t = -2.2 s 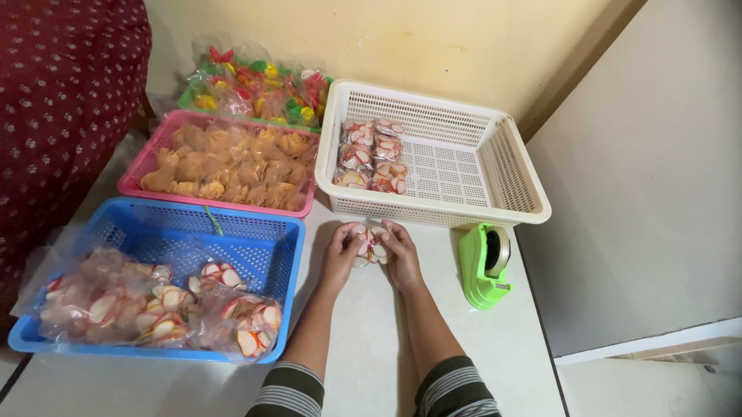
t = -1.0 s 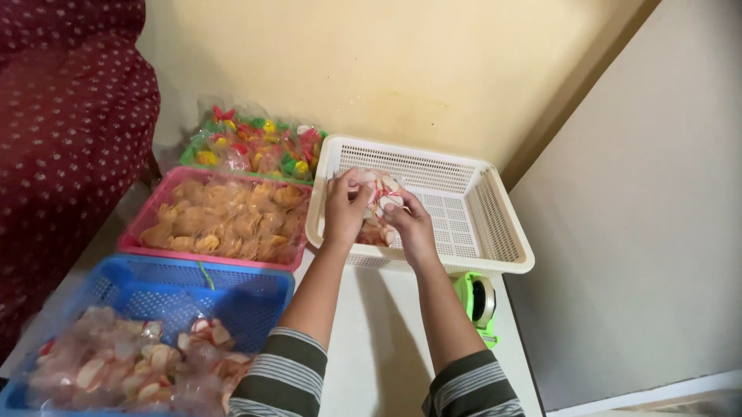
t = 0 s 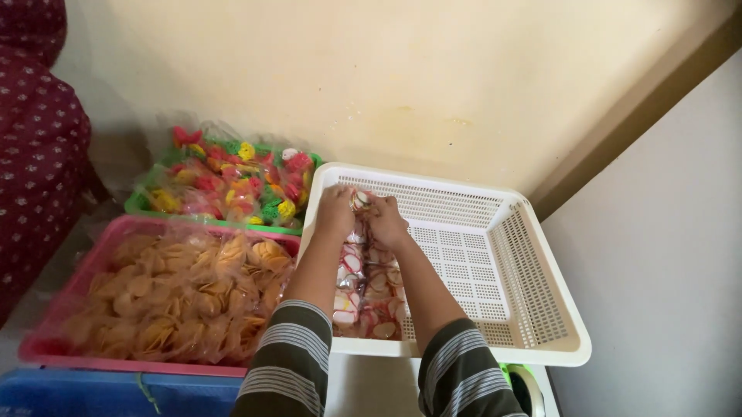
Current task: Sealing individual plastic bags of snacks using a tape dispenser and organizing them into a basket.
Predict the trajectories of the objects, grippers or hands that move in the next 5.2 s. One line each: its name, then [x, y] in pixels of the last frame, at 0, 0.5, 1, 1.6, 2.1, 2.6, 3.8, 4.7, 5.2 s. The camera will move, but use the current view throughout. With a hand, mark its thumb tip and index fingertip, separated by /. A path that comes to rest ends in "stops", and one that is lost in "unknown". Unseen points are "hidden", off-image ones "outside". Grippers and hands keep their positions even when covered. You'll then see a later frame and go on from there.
clear bag of red-and-white crackers: [359, 202] [360, 200] [385, 169] stops
clear bag of red-and-white crackers: outside outside outside outside outside outside [260, 285] [416, 308] [413, 301]
left hand: [346, 201]/[350, 191] [354, 208]/[357, 192] [339, 216]/[341, 203] [298, 203]/[291, 198] [264, 221]/[263, 215] [203, 234]/[202, 235] [263, 239]/[262, 219] [405, 263]/[408, 257] [398, 262]/[398, 261]
right hand: [368, 211]/[370, 201] [369, 217]/[364, 199] [358, 220]/[349, 205] [300, 205]/[294, 193] [308, 216]/[297, 208] [250, 246]/[243, 240] [276, 229]/[276, 224] [424, 267]/[425, 264] [422, 263]/[424, 268]

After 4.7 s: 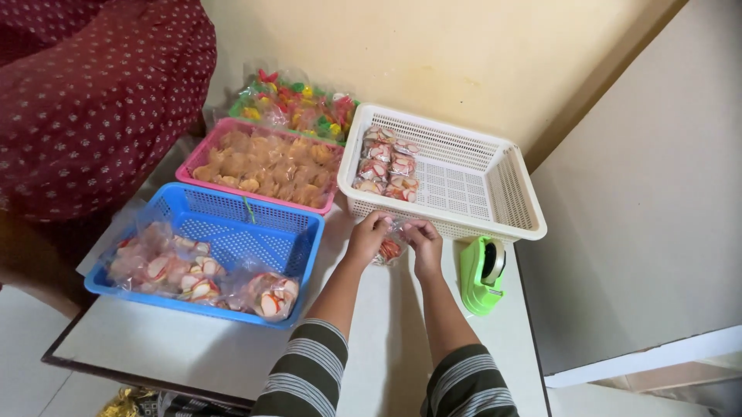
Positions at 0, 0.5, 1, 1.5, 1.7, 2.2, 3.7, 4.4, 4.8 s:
clear bag of red-and-white crackers: [390, 246] [390, 244] [386, 254] [388, 265] [388, 266] stops
left hand: [389, 219]/[392, 216] [384, 221]/[385, 222] [383, 228]/[383, 228] [380, 240]/[383, 240] [383, 240]/[386, 240] [380, 241]/[384, 240] [386, 245]/[388, 238] [390, 249]/[389, 238] [394, 257]/[392, 248]
right hand: [405, 224]/[406, 221] [406, 224]/[407, 228] [404, 233]/[409, 234] [406, 244]/[407, 249] [408, 240]/[407, 239] [416, 241]/[410, 238] [399, 246]/[398, 246] [401, 245]/[401, 249] [403, 242]/[403, 253]

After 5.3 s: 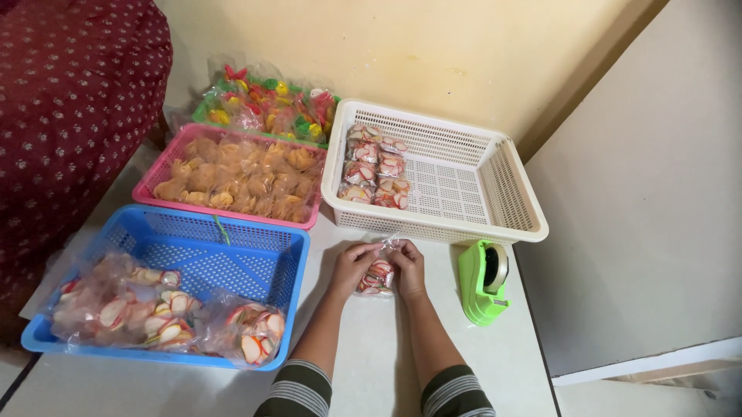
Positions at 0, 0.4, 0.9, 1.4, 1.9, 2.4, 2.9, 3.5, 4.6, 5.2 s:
left hand: [380, 253]/[382, 244] [377, 246]/[375, 237] [375, 241]/[374, 242] [372, 241]/[372, 240] [373, 239]/[372, 237] [374, 249]/[373, 238] stops

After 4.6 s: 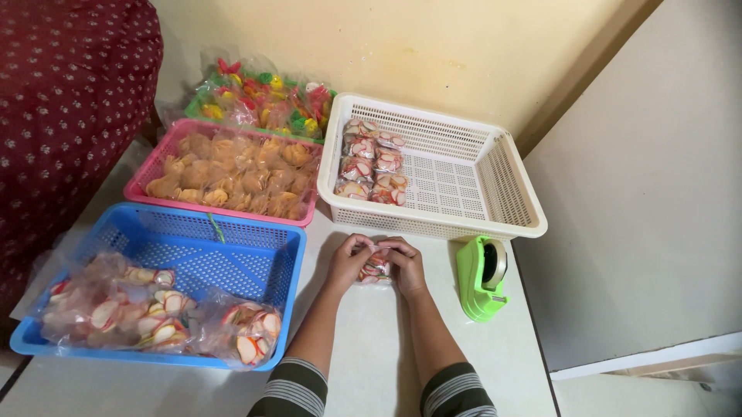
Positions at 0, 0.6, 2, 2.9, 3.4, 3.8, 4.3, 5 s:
left hand: [373, 248]/[374, 243] [370, 250]/[372, 245] [393, 240]/[378, 241] [382, 242]/[373, 238] [383, 236]/[374, 237] [385, 238]/[375, 240] [383, 242]/[374, 240] [378, 238]/[370, 239]
right hand: [378, 253]/[377, 243] [375, 253]/[374, 243] [385, 248]/[387, 241] [394, 244]/[393, 237] [384, 246]/[385, 236] [383, 246]/[383, 237] [386, 242]/[386, 233] [392, 244]/[390, 239]

